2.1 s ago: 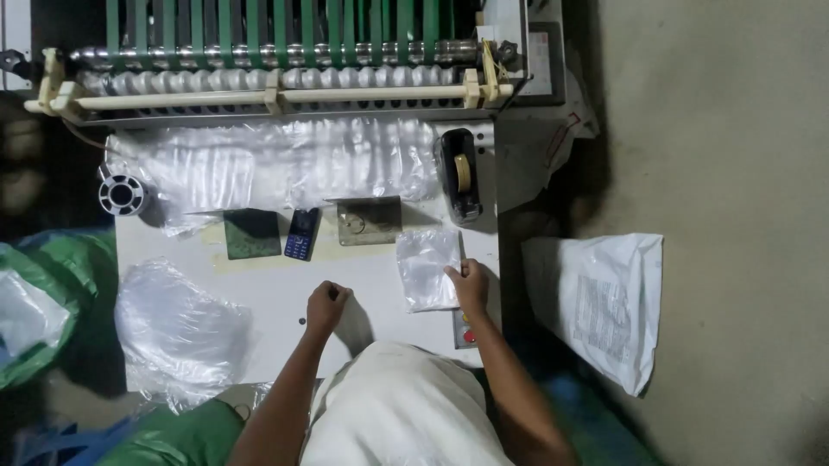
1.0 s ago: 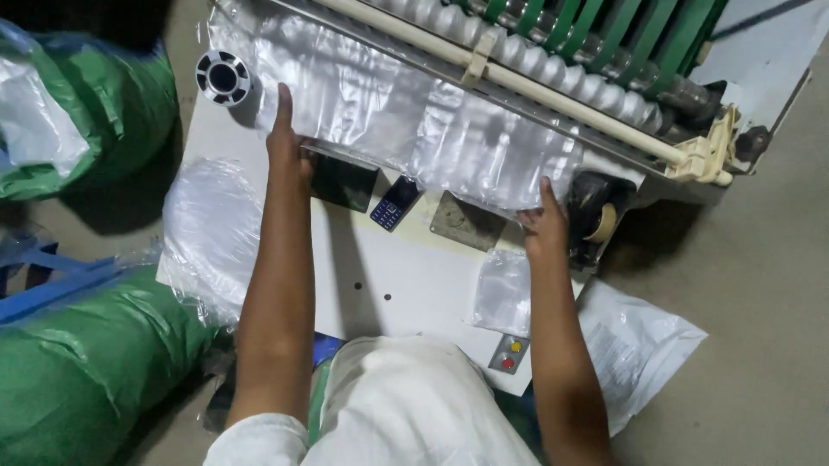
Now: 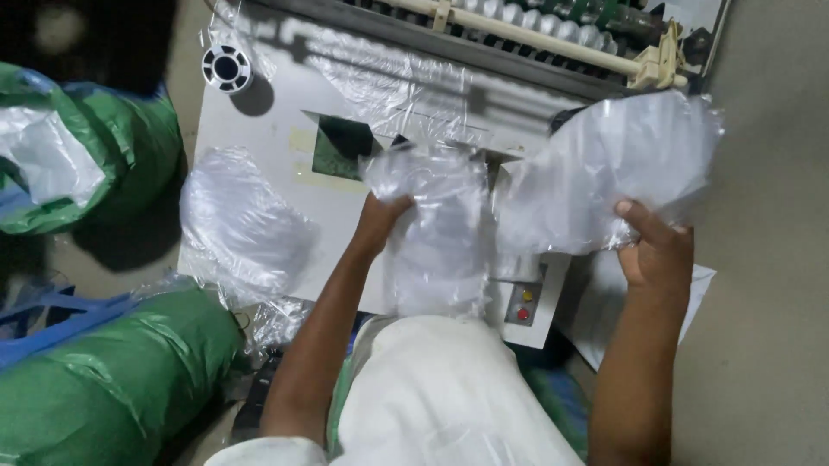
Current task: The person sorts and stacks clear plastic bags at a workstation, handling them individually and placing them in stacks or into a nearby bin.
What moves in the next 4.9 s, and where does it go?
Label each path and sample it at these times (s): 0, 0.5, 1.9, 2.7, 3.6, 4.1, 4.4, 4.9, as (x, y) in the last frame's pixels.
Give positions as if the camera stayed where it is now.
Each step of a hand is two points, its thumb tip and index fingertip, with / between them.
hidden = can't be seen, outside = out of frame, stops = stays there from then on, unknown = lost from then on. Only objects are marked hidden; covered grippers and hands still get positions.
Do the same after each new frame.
stack of clear plastic bags: (609, 175) (467, 347) (453, 272) (475, 285) (467, 281) (471, 279) (459, 283) (440, 312)
single clear plastic bag: hidden hidden hidden (293, 244) (346, 242) (405, 273) (423, 268) (440, 302)
left hand: (417, 197)/(400, 180) (451, 335)/(429, 260) (457, 255)/(450, 255) (281, 234)/(284, 243) (361, 239)/(367, 251) (401, 247)/(399, 248) (403, 242)/(414, 261) (444, 264)/(443, 266)
right hand: (612, 201)/(643, 172) (499, 373)/(507, 364) (474, 284)/(480, 265) (470, 286)/(481, 271) (459, 281)/(470, 271) (466, 280)/(475, 269) (447, 281)/(457, 264) (452, 307)/(445, 291)

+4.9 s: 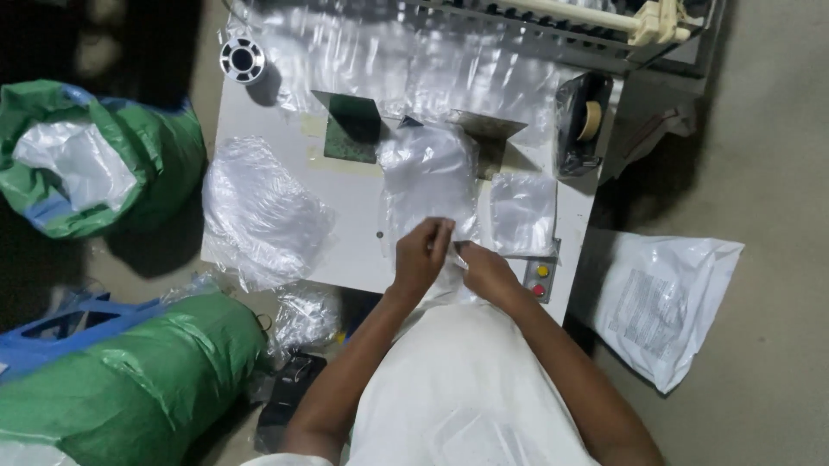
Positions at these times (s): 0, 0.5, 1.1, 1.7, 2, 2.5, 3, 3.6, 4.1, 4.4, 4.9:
stack of clear plastic bags: (449, 274) (450, 233) (454, 279) (454, 279) hidden hidden hidden (470, 269) (442, 273) (435, 269) (436, 264)
stack of clear plastic bags: (427, 179) (427, 179) (433, 192) (459, 225) (465, 271) (470, 276) (455, 227) (529, 202) (452, 249) (442, 249) (445, 243)
single clear plastic bag: (448, 259) (450, 228) (454, 279) (454, 279) hidden hidden hidden (466, 269) (435, 268) (429, 266) (430, 259)
left hand: (451, 224)/(451, 228) (485, 240)/(486, 235) (405, 204)/(379, 201) (443, 268)/(428, 235) (443, 270)/(425, 279) (449, 281)/(434, 264) (453, 218)/(436, 219) (436, 278)/(441, 269) (436, 259)/(428, 229) stops
right hand: (463, 272)/(455, 259) (474, 248)/(467, 237) (480, 223)/(490, 208) (488, 252)/(500, 256) (507, 276)/(508, 249) (507, 257)/(478, 263) (471, 253)/(486, 231) (520, 230)/(527, 220) (451, 261)/(454, 243) (440, 263)/(474, 237) (447, 249)/(487, 230)

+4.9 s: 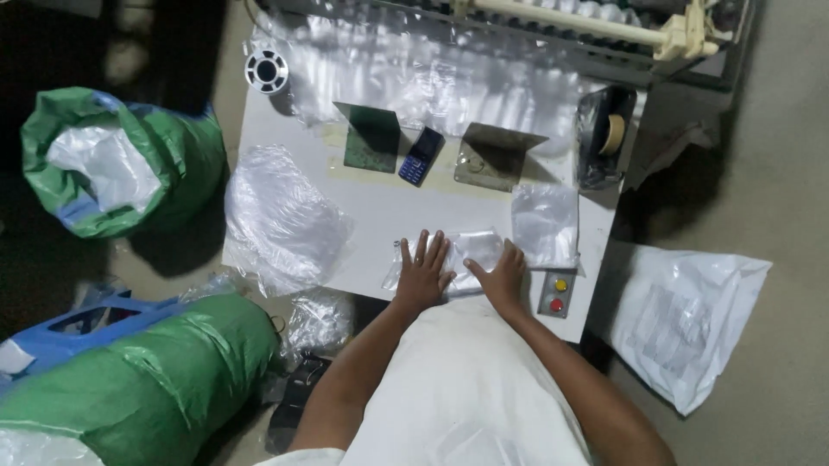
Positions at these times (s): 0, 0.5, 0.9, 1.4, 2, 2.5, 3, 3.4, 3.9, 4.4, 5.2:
stack of clear plastic bags: (453, 274) (453, 276) (476, 280) (481, 268) (466, 264) (468, 267) (488, 249) (506, 238) (473, 266) (462, 256) (467, 271)
stack of clear plastic bags: (464, 255) (453, 261) (484, 264) (490, 254) (475, 250) (475, 255) (495, 247) (506, 236) (477, 259) (465, 248) (467, 267)
single clear plastic bag: (447, 269) (453, 276) (471, 281) (476, 268) (461, 265) hidden hidden hidden hidden hidden hidden
single clear plastic bag: hidden hidden hidden (320, 200) (365, 217) (442, 241) (480, 238) (499, 234) (468, 262) (461, 252) (466, 269)
left hand: (456, 274)/(449, 242) (433, 265)/(392, 236) (367, 234)/(369, 237) (360, 226)/(332, 224) (378, 216)/(383, 218) (448, 242)/(448, 243) (521, 260)/(518, 257) (547, 258)/(542, 258) (481, 282)/(480, 254) (459, 244)/(457, 234) (457, 244)/(452, 240)
right hand: (465, 260)/(505, 242) (461, 271)/(470, 249) (492, 281)/(500, 260) (511, 273)/(529, 257) (484, 260)/(495, 247) (491, 251)/(489, 245) (507, 280)/(507, 271) (520, 244)/(523, 256) (489, 264)/(498, 250) (458, 296)/(460, 273) (473, 248)/(477, 235)

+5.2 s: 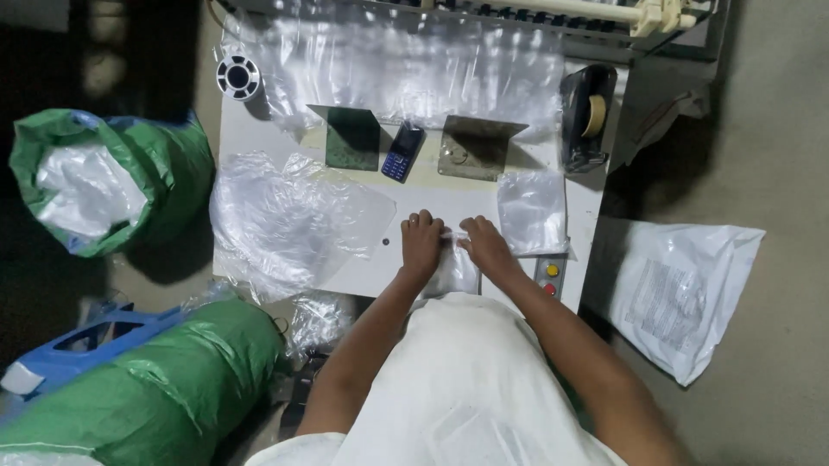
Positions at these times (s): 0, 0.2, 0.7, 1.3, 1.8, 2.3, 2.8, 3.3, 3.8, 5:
stack of clear plastic bags: (453, 263) (453, 265) (463, 232) (457, 237) (457, 238) (495, 264) (525, 223) (513, 224) (455, 233) (350, 167)
stack of clear plastic bags: (453, 259) (453, 261) (467, 229) (461, 234) (461, 234) (497, 260) (524, 220) (513, 220) (457, 227) (350, 163)
packet of folded clear bags: (532, 212) (532, 212) (532, 212) (532, 212) (532, 212) (532, 212) (532, 212) (505, 226) (452, 238) (349, 173)
single clear plastic bag: (453, 261) (453, 262) (464, 231) (457, 236) (457, 237) (495, 263) (525, 221) (513, 222) (456, 230) (349, 166)
left hand: (443, 236)/(437, 233) (453, 246)/(444, 240) (465, 246)/(461, 239) (480, 258)/(479, 253) (481, 260)/(481, 254) (497, 251)/(495, 241) (340, 221)/(336, 231) (274, 243)/(257, 244) (444, 229)/(418, 212) (304, 60)/(301, 93)
right hand: (458, 240)/(461, 227) (469, 246)/(468, 234) (598, 139)/(597, 155) (600, 173)/(602, 193) (602, 183)/(597, 199) (506, 233)/(514, 248) (526, 219)/(558, 197) (511, 217)/(545, 209) (460, 225)/(470, 221) (528, 97)/(532, 106)

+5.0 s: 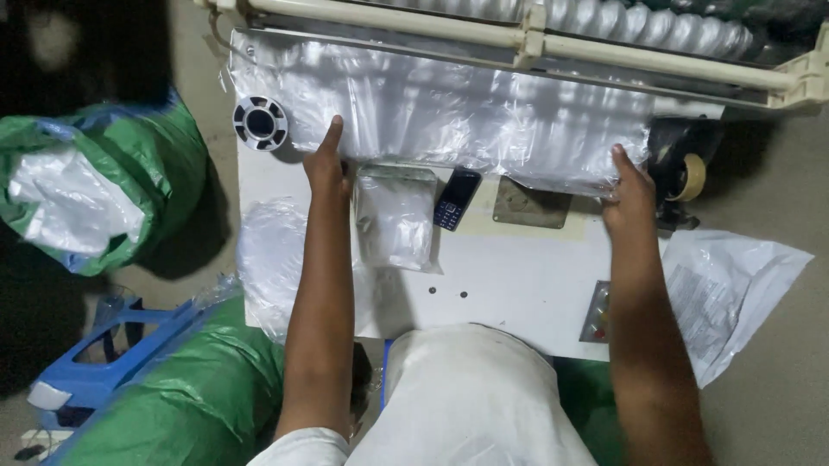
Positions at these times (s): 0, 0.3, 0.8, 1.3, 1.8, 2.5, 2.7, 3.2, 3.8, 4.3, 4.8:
stack of clear plastic bags: (563, 129) (591, 139) (737, 288) (641, 418) (612, 402) (596, 355) (567, 398) (581, 337) (582, 351) (569, 368) (587, 371)
stack of clear plastic bags: (376, 106) (299, 114) (527, 298) (507, 261) stops
single clear plastic bag: hidden hidden hidden hidden hidden hidden hidden hidden (376, 294) (456, 312) (430, 314)
left hand: (344, 107)/(333, 132) (293, 140)/(298, 154) (496, 319)/(491, 290) (537, 332)/(499, 263) (597, 417)/(580, 395) (600, 366)/(572, 337) (583, 406)/(567, 377) outside (395, 309)/(386, 312) (466, 320)/(457, 318) (429, 317)/(420, 318)
right hand: (614, 149)/(614, 153) (641, 164)/(675, 162) (732, 307)/(793, 281) (658, 442)/(658, 424) (623, 378)/(603, 366) (601, 373)/(593, 341) (608, 387)/(588, 342) (560, 347)/(574, 318) (559, 354)/(581, 329) (552, 372)/(565, 353) (572, 376)/(583, 359)

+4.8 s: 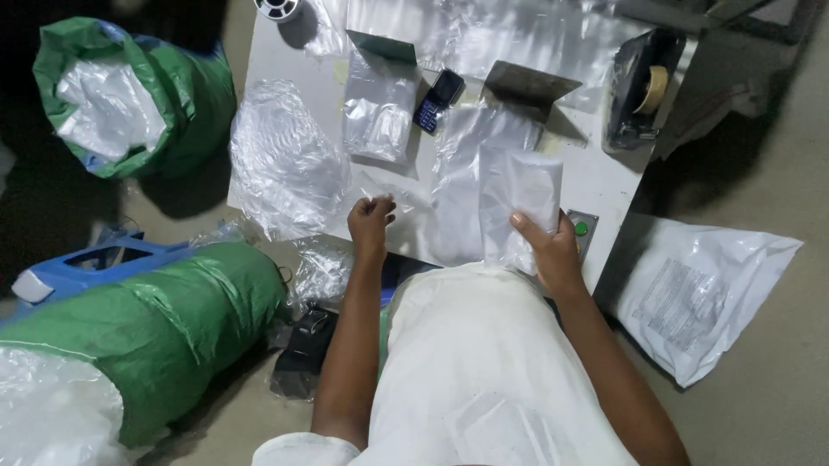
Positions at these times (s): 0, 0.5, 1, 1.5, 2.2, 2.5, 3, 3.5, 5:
stack of clear plastic bags: (521, 210) (514, 218) (533, 267) (514, 223) (481, 243) (481, 243) (481, 243) (481, 243) (482, 230)
stack of clear plastic bags: (464, 175) (464, 175) (464, 175) (464, 175) (488, 169) (499, 203) (514, 260) (521, 179) (490, 214)
single clear plastic bag: (395, 201) (463, 206) (535, 253) (512, 218) (481, 243) (481, 243) (481, 243) (481, 243) (478, 228)
left hand: (392, 195)/(385, 201) (461, 204)/(464, 212) (540, 216)/(537, 219) (593, 241)/(591, 237) (495, 174)/(452, 178) (488, 235)/(488, 224) (485, 236)/(476, 218) (497, 199)/(458, 184) (475, 238)/(474, 203)
right hand: (506, 213)/(522, 210) (503, 230)/(518, 215) (547, 270)/(536, 247) (535, 237)/(526, 217) (524, 173)/(549, 180) (543, 213)/(536, 202) (534, 296)/(523, 273) (523, 203)/(528, 199) (515, 217)/(542, 199)

